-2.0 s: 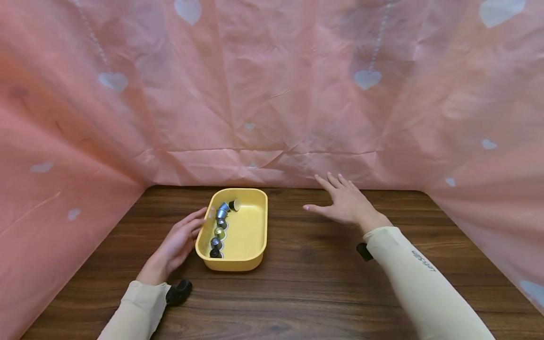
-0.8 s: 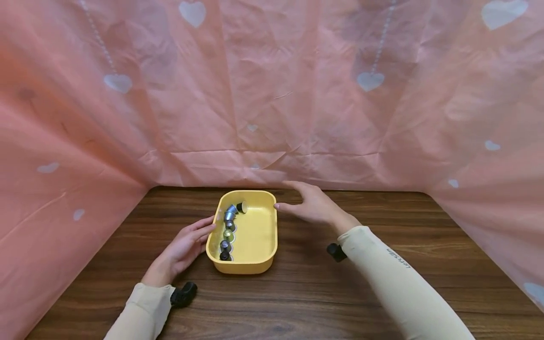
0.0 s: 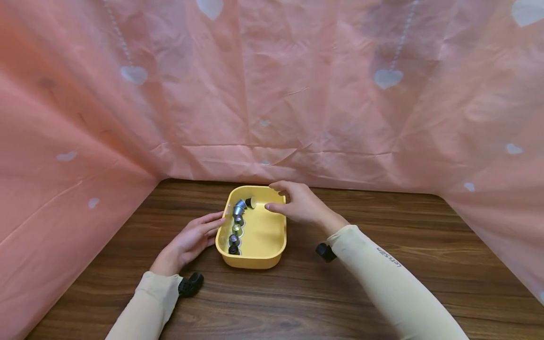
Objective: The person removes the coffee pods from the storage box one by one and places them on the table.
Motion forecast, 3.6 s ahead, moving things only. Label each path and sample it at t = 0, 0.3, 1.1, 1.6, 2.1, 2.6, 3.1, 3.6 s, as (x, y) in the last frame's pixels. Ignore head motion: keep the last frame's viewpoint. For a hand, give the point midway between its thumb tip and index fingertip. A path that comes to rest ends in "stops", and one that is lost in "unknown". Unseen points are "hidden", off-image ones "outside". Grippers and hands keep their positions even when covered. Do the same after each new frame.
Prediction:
right hand: (272, 196) (266, 199) (255, 204) (256, 201) (252, 197) (252, 191) (250, 190) (243, 189)

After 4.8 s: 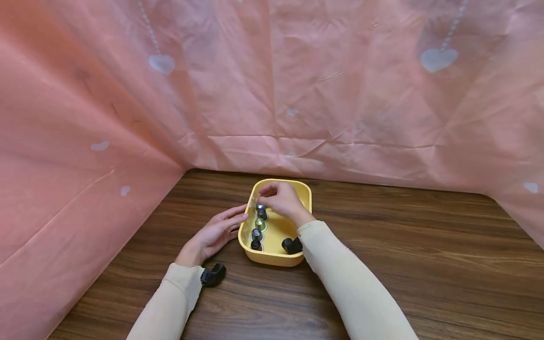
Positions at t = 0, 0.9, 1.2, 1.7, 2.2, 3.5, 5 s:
right hand: (263, 196) (264, 212) (265, 214) (266, 213) (266, 212) (273, 208) (274, 215)

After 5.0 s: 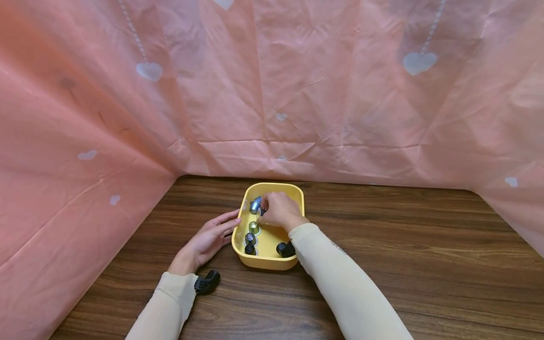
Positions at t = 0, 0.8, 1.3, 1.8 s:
dark coffee pod with pale lid: (262, 212) (262, 213) (260, 194) (281, 177)
right hand: (266, 218) (267, 218) (264, 195) (285, 177)

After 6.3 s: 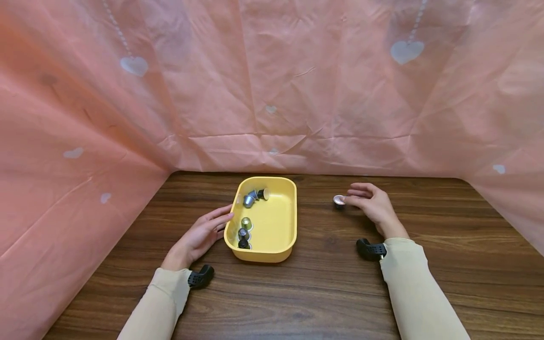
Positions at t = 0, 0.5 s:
right hand: (351, 190) (373, 176)

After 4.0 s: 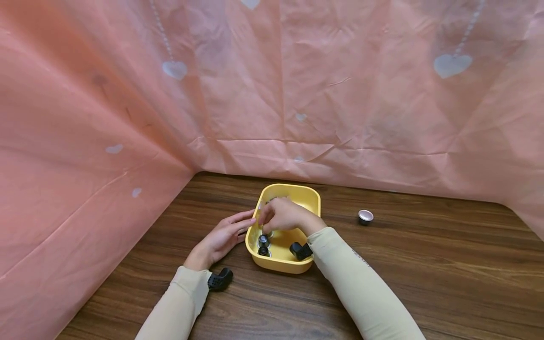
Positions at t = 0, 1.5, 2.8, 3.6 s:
gold-green coffee pod: (266, 230) (267, 223) (263, 219) (281, 202)
right hand: (267, 229) (273, 221) (270, 223) (286, 205)

